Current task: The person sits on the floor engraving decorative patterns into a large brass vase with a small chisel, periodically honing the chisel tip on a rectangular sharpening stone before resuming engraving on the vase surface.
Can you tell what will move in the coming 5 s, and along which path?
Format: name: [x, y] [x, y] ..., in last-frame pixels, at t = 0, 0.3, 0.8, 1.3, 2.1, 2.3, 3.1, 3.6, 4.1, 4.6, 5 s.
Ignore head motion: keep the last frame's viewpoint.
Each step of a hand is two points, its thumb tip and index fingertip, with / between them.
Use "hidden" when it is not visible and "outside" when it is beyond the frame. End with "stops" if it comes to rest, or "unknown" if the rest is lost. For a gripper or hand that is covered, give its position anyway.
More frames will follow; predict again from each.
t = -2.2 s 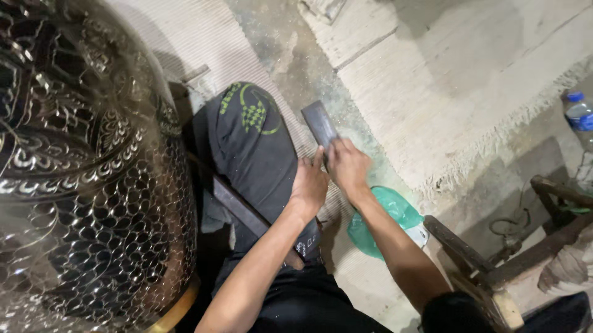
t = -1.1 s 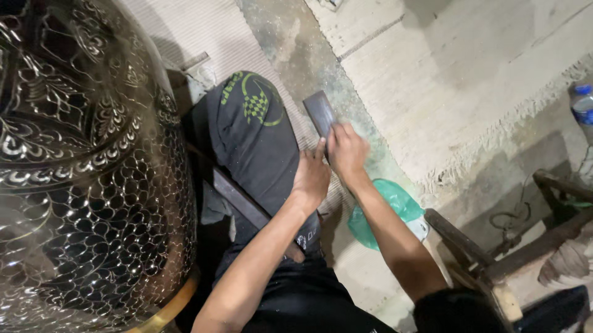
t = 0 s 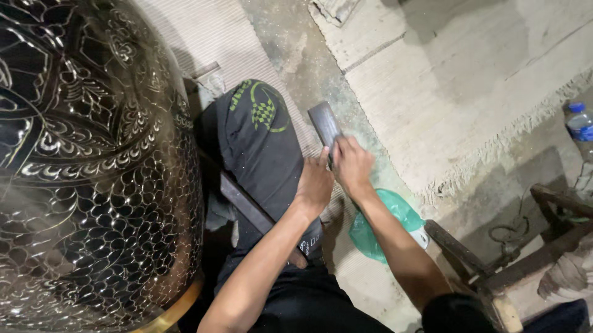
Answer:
small metal chisel: [335, 148] hidden hidden hidden hidden [338, 155] [338, 151] [338, 155] [328, 160] [314, 168] [316, 190]
left hand: [326, 181]/[322, 172] [327, 181]/[322, 173] [326, 181]/[323, 174] [326, 182]/[323, 172] [326, 180]/[325, 172] [324, 182]/[322, 172] [325, 179]/[322, 170] [326, 180]/[323, 170] [333, 168]/[332, 161] [329, 172]/[328, 155] [320, 197]/[327, 186]
right hand: [333, 136]/[333, 132] [329, 126]/[329, 121] [330, 129]/[331, 126] [333, 138]/[334, 134] [329, 128]/[330, 125] [335, 144]/[336, 140] [335, 140]/[335, 136] [333, 142]/[334, 137] [342, 120]/[341, 118] [329, 170]/[315, 162] [327, 190]/[311, 183]

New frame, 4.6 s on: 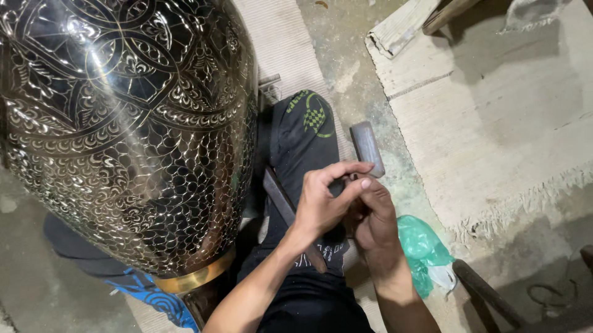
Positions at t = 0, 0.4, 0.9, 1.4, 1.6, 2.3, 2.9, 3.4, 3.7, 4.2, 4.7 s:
small metal chisel: [352, 178] [352, 195] [354, 205] [351, 211] [345, 212] [341, 213] [346, 192] [353, 193] [354, 192] [364, 187] [369, 182]
left hand: [367, 181]/[367, 166] [356, 199]/[365, 189] [352, 202]/[360, 194] [344, 210]/[356, 197] [339, 209]/[349, 196] [334, 208]/[342, 196] [346, 194]/[354, 180] [351, 190]/[360, 176] [353, 188]/[361, 175] [363, 184]/[370, 170] [369, 181]/[376, 166]
right hand: [365, 183]/[352, 174] [361, 200]/[346, 192] [358, 212]/[344, 199] [359, 212]/[340, 203] [352, 217]/[336, 209] [343, 218]/[333, 204] [351, 205]/[342, 191] [356, 201]/[346, 188] [359, 199]/[348, 186] [364, 194]/[361, 182] [374, 189]/[368, 180]

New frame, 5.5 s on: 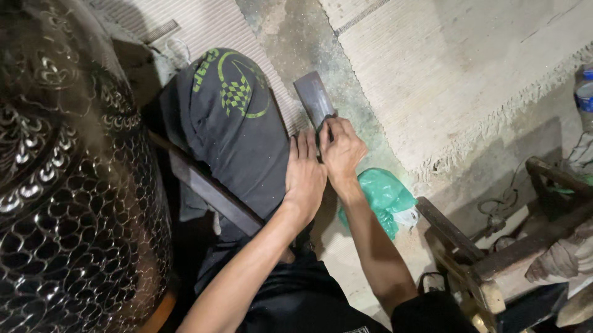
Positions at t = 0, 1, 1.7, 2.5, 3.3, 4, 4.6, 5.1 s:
small metal chisel: [329, 128] [324, 120] [322, 105] [318, 86] [323, 104] [325, 109] [327, 121] [324, 115]
left hand: [318, 170]/[311, 152] [321, 158]/[308, 137] [320, 154]/[312, 138] [325, 149]/[314, 131] [323, 152]/[315, 140] [328, 142]/[316, 122] [326, 151]/[316, 147] [322, 154]/[315, 142]
right hand: [325, 119]/[327, 115] [319, 107]/[319, 103] [313, 89]/[314, 86] [310, 68]/[312, 67] [314, 86]/[315, 83] [317, 90]/[318, 89] [320, 101]/[320, 98] [315, 95]/[315, 91]

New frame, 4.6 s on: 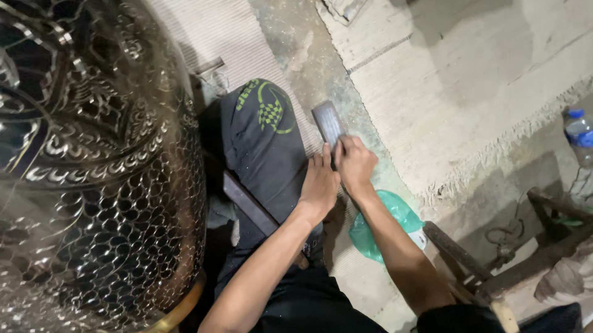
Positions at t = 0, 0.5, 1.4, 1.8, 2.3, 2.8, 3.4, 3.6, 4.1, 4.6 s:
small metal chisel: [340, 146] [337, 141] [337, 145] [340, 148] [339, 145] [338, 140] [333, 117] [339, 147] stops
left hand: [337, 176]/[328, 173] [334, 179]/[327, 168] [337, 178]/[329, 169] [335, 177]/[328, 164] [334, 179]/[326, 169] [338, 178]/[328, 169] [335, 174]/[326, 161] [335, 176]/[326, 166] [338, 170]/[336, 142] [334, 176]/[326, 163]
right hand: [334, 129]/[334, 127] [330, 124]/[330, 121] [331, 128]/[331, 125] [333, 129]/[334, 127] [333, 129]/[335, 125] [333, 123]/[333, 123] [326, 103]/[326, 101] [332, 130]/[332, 125] stops

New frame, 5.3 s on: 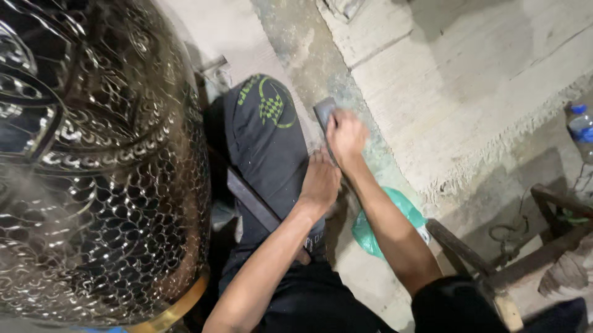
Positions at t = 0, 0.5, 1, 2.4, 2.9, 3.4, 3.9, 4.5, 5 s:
small metal chisel: hidden hidden hidden [269, 223] [263, 224] [251, 231] [223, 242] [176, 264] [179, 264]
left hand: [337, 171]/[329, 155] [338, 181]/[335, 178] [317, 186]/[320, 167] [261, 228]/[265, 213] [255, 230]/[259, 215] [238, 237]/[246, 224] [210, 252]/[207, 236] [167, 280]/[161, 264] [164, 279]/[152, 268]
right hand: [328, 110]/[329, 107] [326, 92]/[327, 93] [317, 176]/[303, 179] [278, 224]/[258, 216] [270, 227]/[253, 218] [260, 230]/[245, 222] [237, 241]/[221, 230] [198, 264]/[180, 249] [192, 269]/[186, 247]

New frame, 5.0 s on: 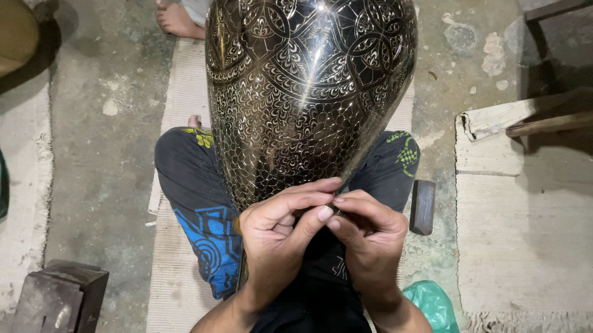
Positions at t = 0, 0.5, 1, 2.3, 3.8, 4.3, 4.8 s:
small metal chisel: [334, 208] [337, 211] [341, 212] [338, 211] hidden [418, 230] [414, 235]
left hand: [326, 209]/[329, 196] [330, 213]/[335, 201] [334, 216]/[338, 203] [336, 215]/[338, 205] [352, 231]/[354, 207] [377, 273]/[385, 266] [364, 283]/[376, 273]
right hand: [330, 219]/[336, 203] [331, 218]/[343, 209] [336, 219]/[348, 204] [347, 219]/[325, 216] [383, 234]/[387, 223] [417, 226]/[419, 221] [414, 228]/[416, 227]

